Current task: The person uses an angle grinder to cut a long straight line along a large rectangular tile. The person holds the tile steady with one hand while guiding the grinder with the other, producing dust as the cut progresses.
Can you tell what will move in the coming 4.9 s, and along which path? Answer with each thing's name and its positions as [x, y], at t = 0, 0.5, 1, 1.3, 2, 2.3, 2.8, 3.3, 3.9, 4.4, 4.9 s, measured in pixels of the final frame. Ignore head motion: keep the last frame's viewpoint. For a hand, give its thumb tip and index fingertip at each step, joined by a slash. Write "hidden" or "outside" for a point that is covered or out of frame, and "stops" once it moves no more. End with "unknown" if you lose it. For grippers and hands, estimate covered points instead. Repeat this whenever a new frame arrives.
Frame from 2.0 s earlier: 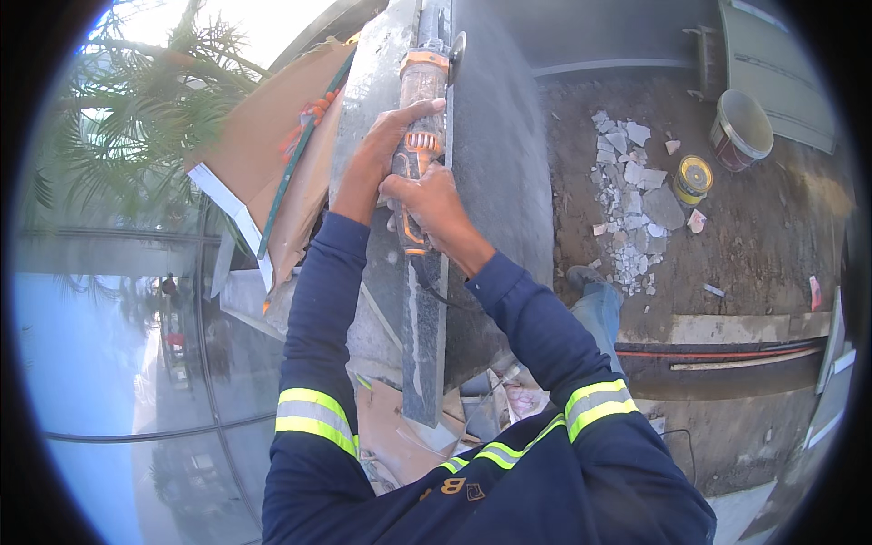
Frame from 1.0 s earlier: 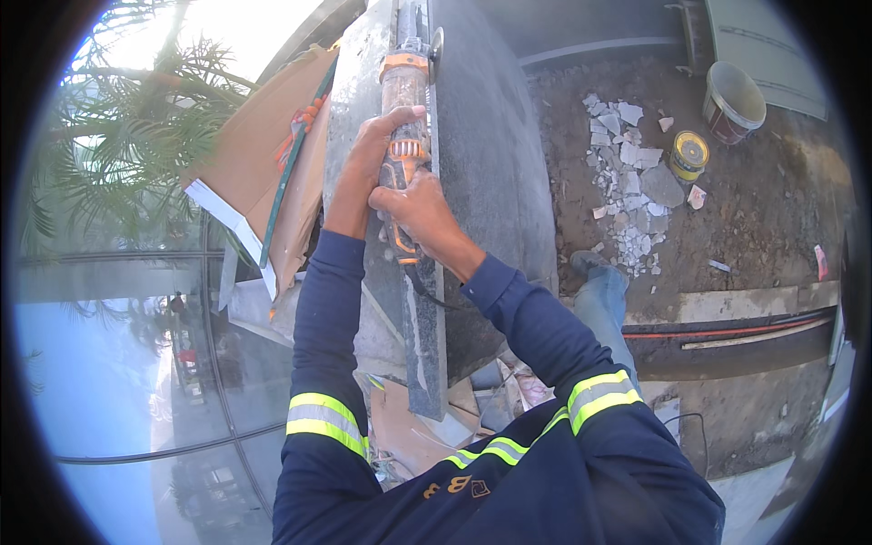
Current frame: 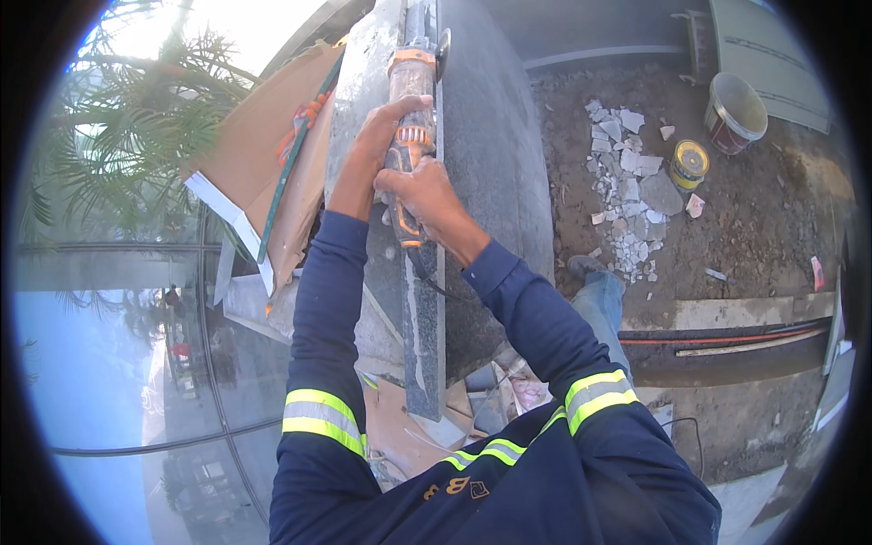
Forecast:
orange and grey angle grinder: [413, 129] [413, 139] [414, 130] [412, 137] [413, 135] [413, 134] [414, 147] [414, 137] [413, 150] stops
left hand: [425, 99]/[425, 108] [426, 109]/[426, 118] [426, 100]/[425, 111] [426, 108]/[426, 117] [425, 105]/[425, 114] [426, 103]/[427, 112] [425, 119]/[425, 126] [426, 107]/[425, 117] [425, 120]/[425, 127] stops
right hand: [377, 179]/[381, 175] [380, 192]/[382, 187] [381, 177]/[381, 179] [380, 191]/[381, 192] [382, 185]/[382, 187] [381, 183]/[381, 185] [378, 201]/[380, 197] [379, 189]/[383, 185] [378, 205]/[382, 200] [379, 195]/[379, 194] [377, 201]/[382, 191]

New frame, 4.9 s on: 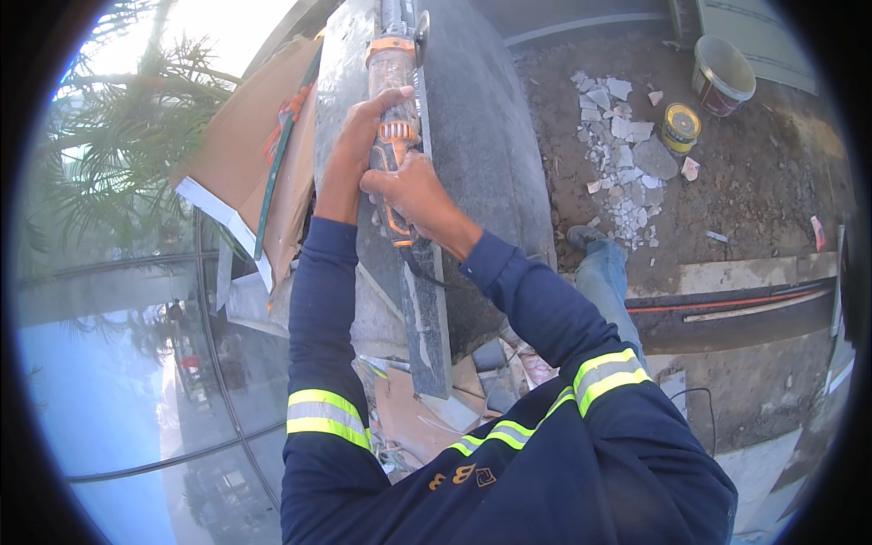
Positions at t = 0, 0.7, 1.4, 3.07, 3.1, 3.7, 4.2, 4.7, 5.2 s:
orange and grey angle grinder: [395, 124] [397, 121] [396, 124] [396, 139] [395, 138] [394, 132] [396, 133] [396, 143] [395, 125]
left hand: [407, 91]/[408, 100] [407, 90]/[409, 97] [407, 92]/[409, 100] [406, 104]/[407, 110] [405, 105]/[407, 110] [405, 100]/[406, 105] [406, 100]/[406, 108] [404, 110]/[406, 116] [405, 96]/[407, 105]
right hand: [364, 179]/[369, 170] [367, 174]/[370, 170] [366, 180]/[371, 174] [366, 196]/[372, 199] [367, 199]/[373, 205] [368, 189]/[373, 194] [367, 191]/[371, 186] [366, 200]/[368, 195] [364, 179]/[368, 176]

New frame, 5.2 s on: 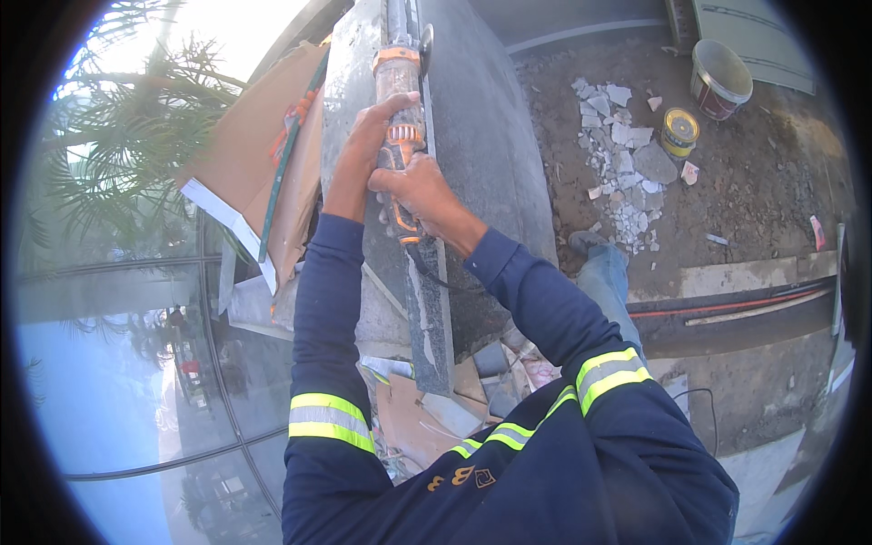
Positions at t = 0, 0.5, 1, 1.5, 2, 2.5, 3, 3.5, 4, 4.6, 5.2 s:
orange and grey angle grinder: [402, 127] [404, 147] [403, 140] [400, 128] [400, 145] [401, 143] [401, 135] [403, 152] [401, 138] [400, 157] [400, 145]
left hand: [412, 98]/[413, 108] [417, 115]/[416, 122] [416, 109]/[415, 117] [414, 98]/[413, 106] [412, 113]/[412, 119] [410, 110]/[412, 116] [413, 104]/[412, 112] [415, 122]/[415, 126] [413, 108]/[412, 115] [412, 125]/[414, 130] [412, 114]/[414, 121]
right hand: [372, 178]/[375, 176] [376, 204]/[378, 199] [375, 196]/[377, 190] [371, 180]/[374, 174] [370, 204]/[373, 198] [371, 198]/[375, 193] [371, 191]/[375, 183] [372, 211]/[376, 205] [371, 193]/[375, 186] [370, 215]/[374, 210] [371, 203]/[373, 195]

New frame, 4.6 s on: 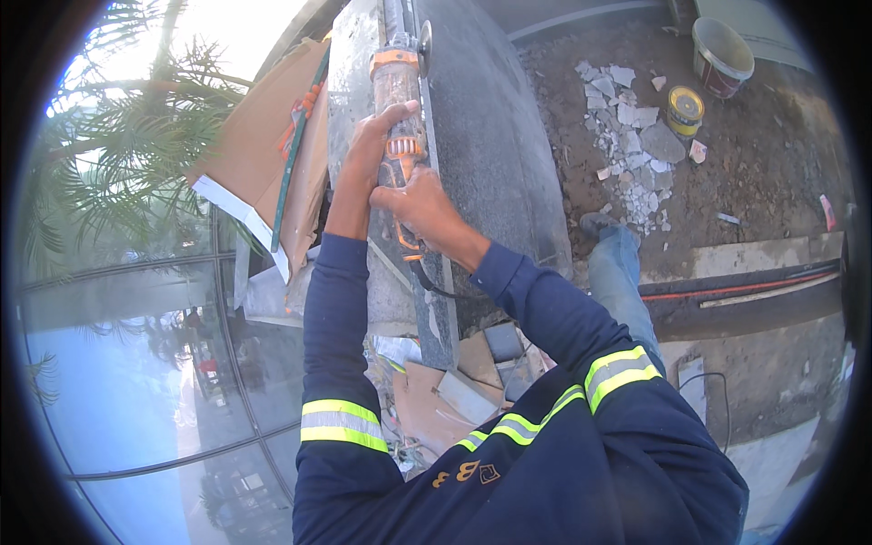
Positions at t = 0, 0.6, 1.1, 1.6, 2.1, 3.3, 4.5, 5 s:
orange and grey angle grinder: [402, 138] [401, 127] [403, 134] [401, 136] [400, 122] [403, 137] [353, 282] [363, 282]
left hand: [411, 107]/[415, 112] [411, 96]/[414, 104] [414, 104]/[414, 112] [412, 104]/[414, 110] [410, 92]/[411, 99] [412, 108]/[412, 115] [333, 282]/[357, 263] [342, 284]/[368, 262]
right hand: [375, 194]/[379, 190] [375, 183]/[378, 176] [376, 191]/[380, 187] [375, 193]/[379, 192] [372, 176]/[377, 167] [378, 192]/[386, 188] [413, 219]/[425, 221] [429, 218]/[429, 219]

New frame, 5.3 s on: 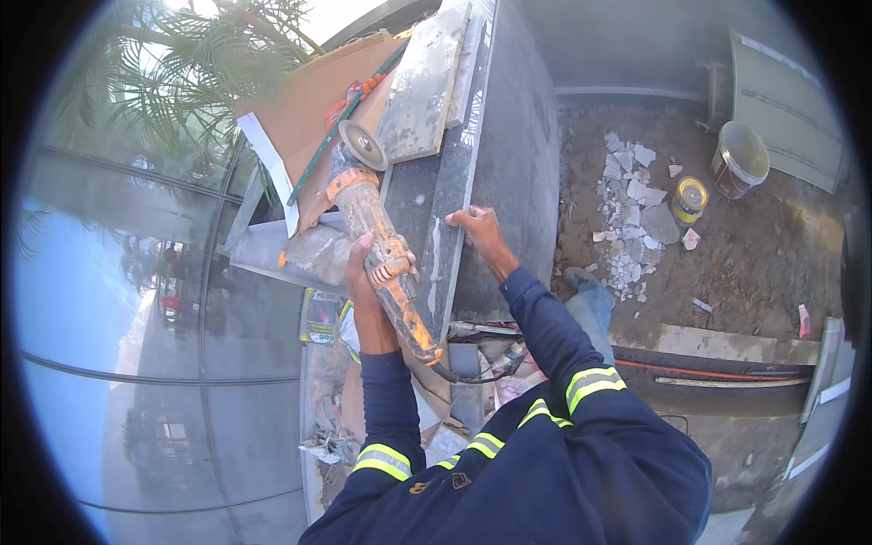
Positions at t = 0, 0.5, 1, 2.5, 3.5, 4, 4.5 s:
orange and grey angle grinder: [377, 241] [379, 241] [384, 241] [451, 139] [450, 141] [452, 137] [452, 134]
left hand: [363, 237]/[388, 229] [361, 235]/[388, 227] [369, 234]/[393, 228] [467, 123]/[463, 125] stops
right hand: [449, 216]/[447, 217] [449, 213]/[446, 223] [450, 212]/[447, 224] [416, 181]/[439, 175] [414, 183]/[434, 177] [418, 175]/[437, 166] [419, 173]/[436, 163]

